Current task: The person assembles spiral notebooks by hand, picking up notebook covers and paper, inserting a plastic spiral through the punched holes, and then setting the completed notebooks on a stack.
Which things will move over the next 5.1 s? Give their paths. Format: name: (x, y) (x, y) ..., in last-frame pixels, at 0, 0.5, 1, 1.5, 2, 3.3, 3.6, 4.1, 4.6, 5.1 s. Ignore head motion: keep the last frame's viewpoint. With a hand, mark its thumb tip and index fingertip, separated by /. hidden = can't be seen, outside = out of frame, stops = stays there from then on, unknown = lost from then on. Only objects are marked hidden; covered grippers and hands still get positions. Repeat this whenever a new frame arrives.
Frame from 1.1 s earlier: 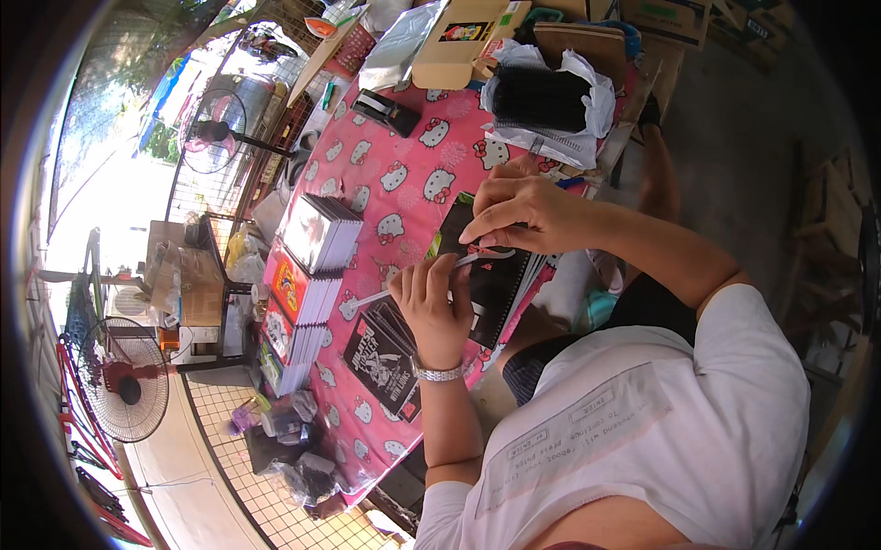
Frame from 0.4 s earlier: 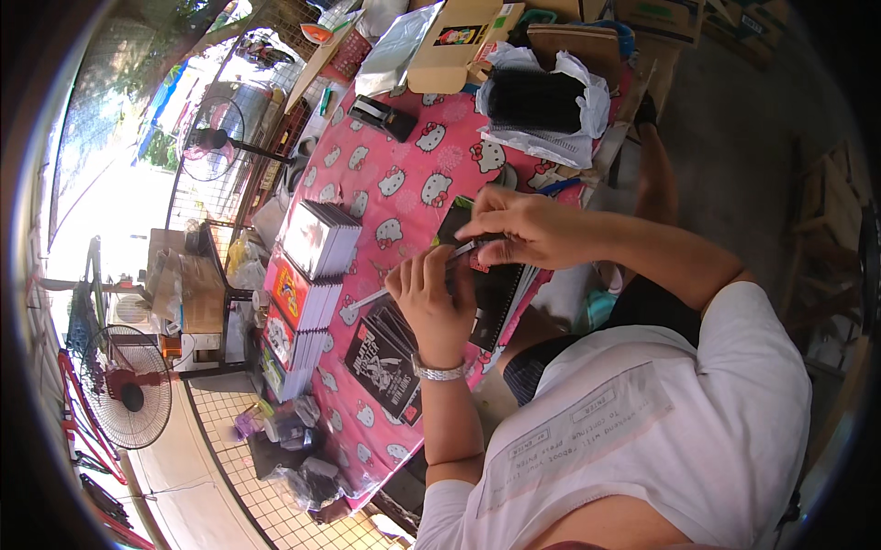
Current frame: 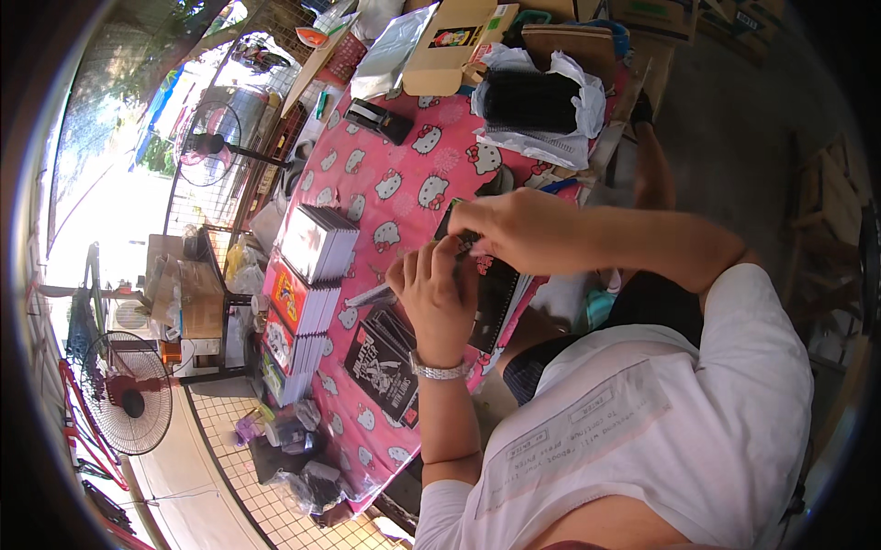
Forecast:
black notebook with white illustrated cover: (392, 286) (431, 270) (444, 275) (451, 266) (449, 266) (447, 268) (454, 261) (454, 250) (444, 268) (426, 280)
black plastic spiral coil: hidden (536, 209) (592, 199) (575, 205) (558, 212) (537, 234) (485, 195) (492, 170) (415, 265) (415, 275)
flat gray-green oval tool: (501, 180) (488, 192) (478, 227) (447, 239) (414, 251) (390, 260) (385, 251) (496, 194) stops
left hand: (461, 257)/(452, 234) (455, 263)/(414, 266) (470, 263)/(432, 263) (450, 270)/(408, 271) (444, 274)/(403, 273) (435, 275)/(394, 276) (405, 280)/(384, 281) (411, 288)/(391, 289) (413, 282)/(399, 289) (415, 278)/(406, 292)
right hand: (468, 245)/(446, 215) (488, 203)/(484, 180) (504, 208)/(440, 220) (477, 238)/(434, 238) (439, 248)/(400, 256) (416, 243)/(383, 255) (403, 241)/(380, 253) (441, 145)/(443, 161) (431, 257)/(430, 234) (435, 298)/(441, 249)

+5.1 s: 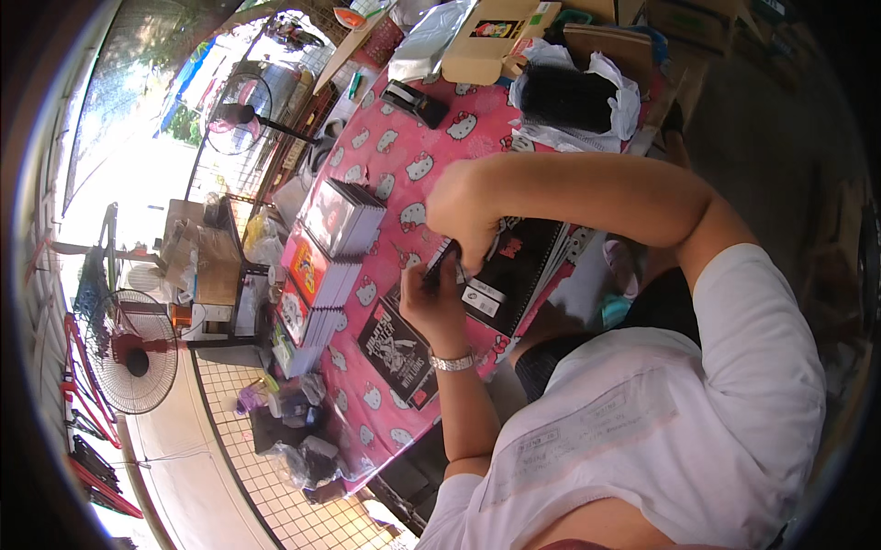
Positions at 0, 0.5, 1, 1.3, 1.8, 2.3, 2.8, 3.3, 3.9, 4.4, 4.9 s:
black notebook with white illustrated cover: (452, 258) (435, 267) (470, 254) (461, 244) (480, 178) (462, 217) (462, 212) (458, 209) (460, 216) (364, 367) (392, 330)
black plastic spiral coil: (443, 250) (457, 204) (469, 161) (476, 138) (459, 161) (433, 199) (432, 202) (431, 196) (436, 204) (391, 296) (369, 344)
blue-handled pliers: (577, 186) (577, 186) (577, 186) (577, 186) (577, 186) (564, 209) (495, 254) (454, 284) (451, 284) (580, 178) (565, 193)
left hand: (442, 255)/(430, 268) (434, 254)/(425, 269) (427, 260)/(415, 264) (424, 256)/(416, 262) (419, 257)/(404, 261) (410, 259)/(406, 266) (415, 250)/(406, 253) (410, 261)/(409, 262) (419, 271)/(405, 260) (317, 318)/(316, 314) (365, 339)/(377, 340)
right hand: (462, 274)/(472, 228) (460, 268)/(457, 238) (456, 262)/(442, 238) (426, 233)/(409, 225) (445, 257)/(437, 241) (568, 210)/(565, 188) (497, 256)/(482, 219) (462, 296)/(439, 258) (453, 305)/(439, 275) (570, 178)/(577, 164) (438, 376)/(429, 340)

